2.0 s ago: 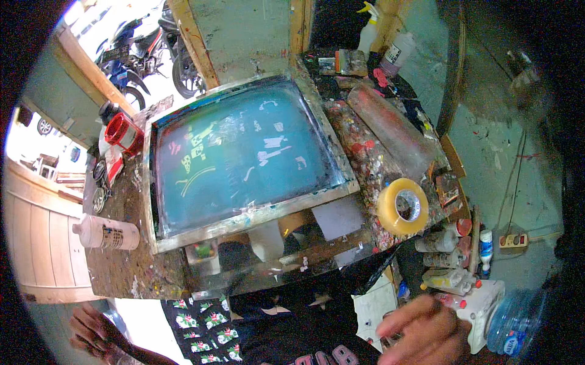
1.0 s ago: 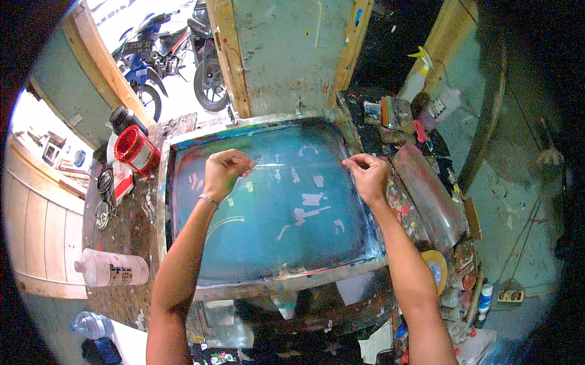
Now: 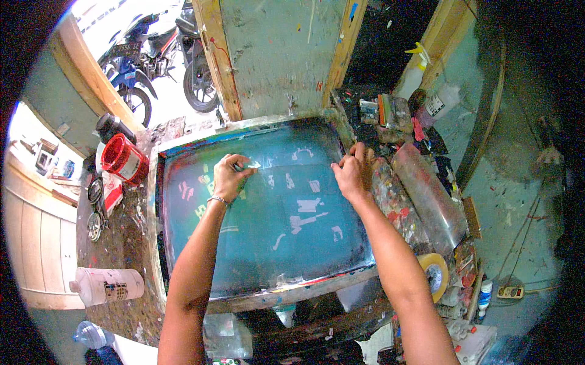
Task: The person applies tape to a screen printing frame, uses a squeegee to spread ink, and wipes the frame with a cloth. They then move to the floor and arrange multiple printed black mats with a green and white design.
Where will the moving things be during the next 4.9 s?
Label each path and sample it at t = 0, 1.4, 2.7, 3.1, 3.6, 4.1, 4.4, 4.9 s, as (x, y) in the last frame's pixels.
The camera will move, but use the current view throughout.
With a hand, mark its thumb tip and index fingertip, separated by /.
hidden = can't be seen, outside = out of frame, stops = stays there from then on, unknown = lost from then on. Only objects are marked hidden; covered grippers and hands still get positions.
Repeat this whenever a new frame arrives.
strip of clear tape: (292, 163) (289, 152) (298, 167) (296, 163) (296, 165) (301, 176) (303, 184) (305, 193)
left hand: (254, 171)/(246, 162) (253, 164)/(256, 159) (266, 181)/(267, 178) (264, 176)/(266, 174) (262, 170)/(263, 166) (261, 188)/(264, 186) (264, 204)/(267, 200) (266, 220)/(269, 215)
right hand: (335, 166)/(342, 167) (331, 157)/(328, 156) (339, 159)/(332, 157) (337, 156)/(330, 155) (338, 159)/(335, 154) (345, 175)/(344, 172) (347, 179)/(345, 179) (348, 194)/(348, 194)

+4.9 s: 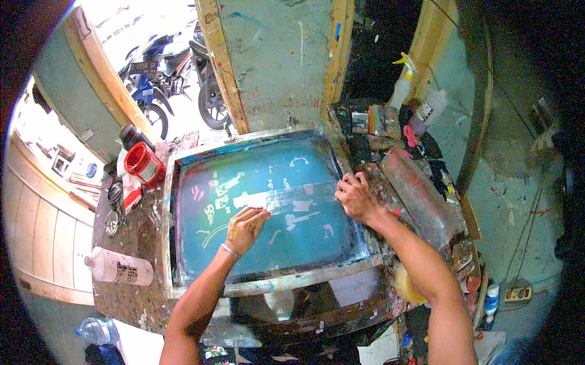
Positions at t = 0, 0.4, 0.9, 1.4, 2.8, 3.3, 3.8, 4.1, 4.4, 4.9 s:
yellowish roll of clear tape: (409, 286) (409, 286) (409, 286) (409, 286) (409, 286) (409, 286) (420, 275) (420, 276) (390, 344) (359, 360)
strip of clear tape: (300, 195) (295, 185) (294, 183) (295, 183) (293, 187) (289, 184) stops
left hand: (265, 219)/(268, 215) (255, 197)/(259, 183) (246, 183)/(248, 181) (242, 184)/(247, 187) (276, 189)/(278, 183) (261, 188)/(260, 177) (380, 296)/(384, 279) (380, 292)/(384, 286) (341, 337)/(348, 331) (276, 358)/(289, 353)
right hand: (342, 198)/(342, 198) (342, 183)/(340, 175) (342, 172)/(342, 165) (343, 171)/(343, 168) (311, 190)/(310, 185) (325, 182)/(323, 174) (405, 297)/(419, 273) (407, 303)/(418, 281) (387, 359)/(392, 325) outside/(344, 341)

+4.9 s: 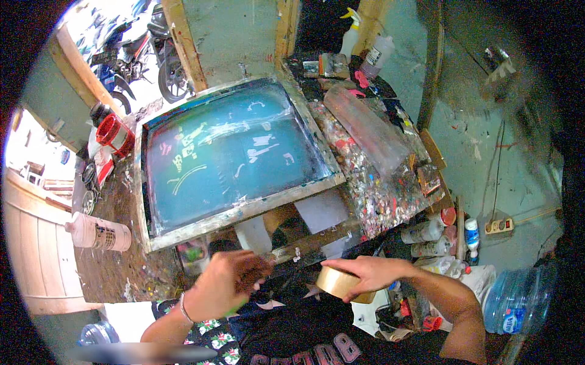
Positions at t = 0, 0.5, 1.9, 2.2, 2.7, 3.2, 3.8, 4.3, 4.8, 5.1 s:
yellowish roll of clear tape: (344, 284) (385, 287) (394, 195) stops
strip of clear tape: hidden hidden hidden hidden (315, 145) (306, 95) (294, 129) (310, 144) (313, 150) (314, 154)
left hand: (254, 278)/(265, 270) outside (78, 338)/(87, 338) (96, 312)/(100, 303) (273, 140)/(272, 133) (272, 92)/(266, 89) (272, 113)/(270, 115) (290, 128)/(291, 130) (296, 139)/(298, 138) (298, 145)/(298, 141)
right hand: (345, 304)/(324, 268) (374, 360)/(362, 354) (383, 323)/(396, 304) (395, 331)/(409, 320) (334, 192)/(345, 178) (325, 157)/(339, 129) (315, 170)/(312, 168) (330, 169)/(332, 169) (328, 175)/(337, 162) (326, 176)/(334, 164)

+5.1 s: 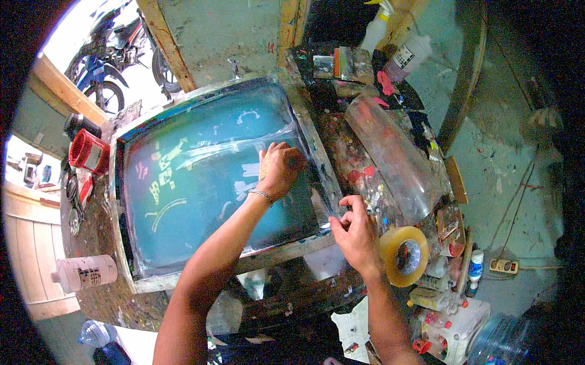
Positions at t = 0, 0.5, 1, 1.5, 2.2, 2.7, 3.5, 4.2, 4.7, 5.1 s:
strip of clear tape: (319, 193) (315, 190) (317, 191) (319, 190) (324, 201) (310, 182) stops
left hand: (301, 167)/(300, 161) (317, 199)/(290, 153) (323, 219)/(303, 184) (310, 173)/(307, 167) (322, 164)/(309, 159) (364, 235)/(346, 200) (305, 334)/(303, 318) (245, 333)/(243, 321) (246, 340)/(243, 328) (222, 302)/(201, 283)
right hand: (332, 219)/(343, 203) (330, 217)/(340, 203) (342, 218)/(354, 205) (358, 226)/(368, 214) (369, 250)/(376, 238) (376, 257)/(381, 246) (299, 183)/(303, 164) (313, 229)/(323, 205) (306, 228)/(311, 201) (290, 232)/(305, 205)

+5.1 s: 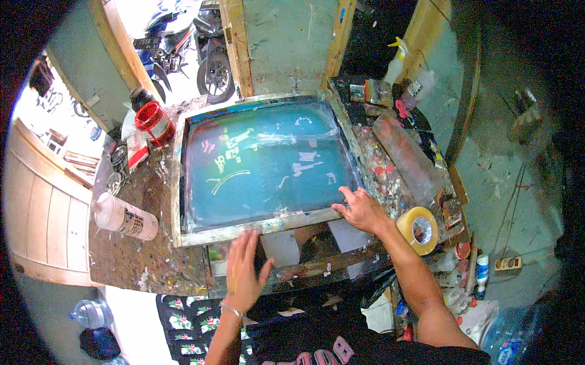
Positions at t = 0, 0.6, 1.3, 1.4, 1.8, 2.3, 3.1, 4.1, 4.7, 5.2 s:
wooden squeegee with orange blade: (378, 92) (378, 92) (378, 92) (378, 93) (377, 76) (308, 138) (308, 140) (350, 186) (279, 229) (276, 247)
left hand: (269, 259)/(256, 237) (258, 243)/(250, 226) (259, 250)/(249, 233) (261, 253)/(251, 234) (263, 248)/(253, 230) (261, 243)/(252, 225) (262, 243)/(252, 225) (262, 239)/(252, 220) (265, 255)/(262, 247) (275, 266)/(263, 252)
right hand: (332, 206)/(343, 190) (305, 204)/(308, 192) (380, 94)/(393, 96) (381, 98)/(390, 100) (385, 80)/(393, 74) (325, 137)/(318, 130) (325, 139)/(321, 131) (349, 206)/(348, 192) (300, 238)/(296, 234) (304, 248)/(288, 255)

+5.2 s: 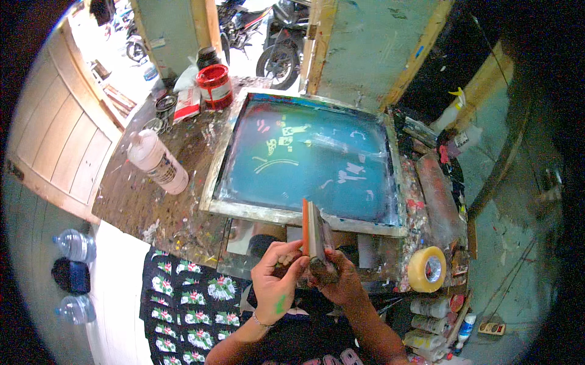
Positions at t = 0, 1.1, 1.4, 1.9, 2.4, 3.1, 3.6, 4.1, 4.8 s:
screen printing frame with blue mesh: (309, 160) (309, 160) (309, 160) (309, 160) (312, 170) (314, 171) (311, 168) (315, 169) (338, 131)
wooden squeegee with orange blade: (316, 239) (293, 289) (287, 301) (325, 278) (334, 267) (343, 270) stops
left hand: (307, 258)/(301, 240) (269, 284)/(268, 293) (255, 280)/(259, 290) (280, 279)/(275, 266) (283, 234)/(281, 214) (285, 234)/(282, 213) (287, 233)/(283, 212) (286, 232)/(282, 211) (298, 144)/(286, 124)
right hand: (332, 250)/(313, 253) (295, 317)/(294, 291) (294, 322)/(287, 296) (327, 279)/(333, 269) (334, 270)/(346, 257) (362, 225)/(371, 209) (376, 219)/(382, 213) (407, 225)/(412, 223) (363, 272)/(362, 253)

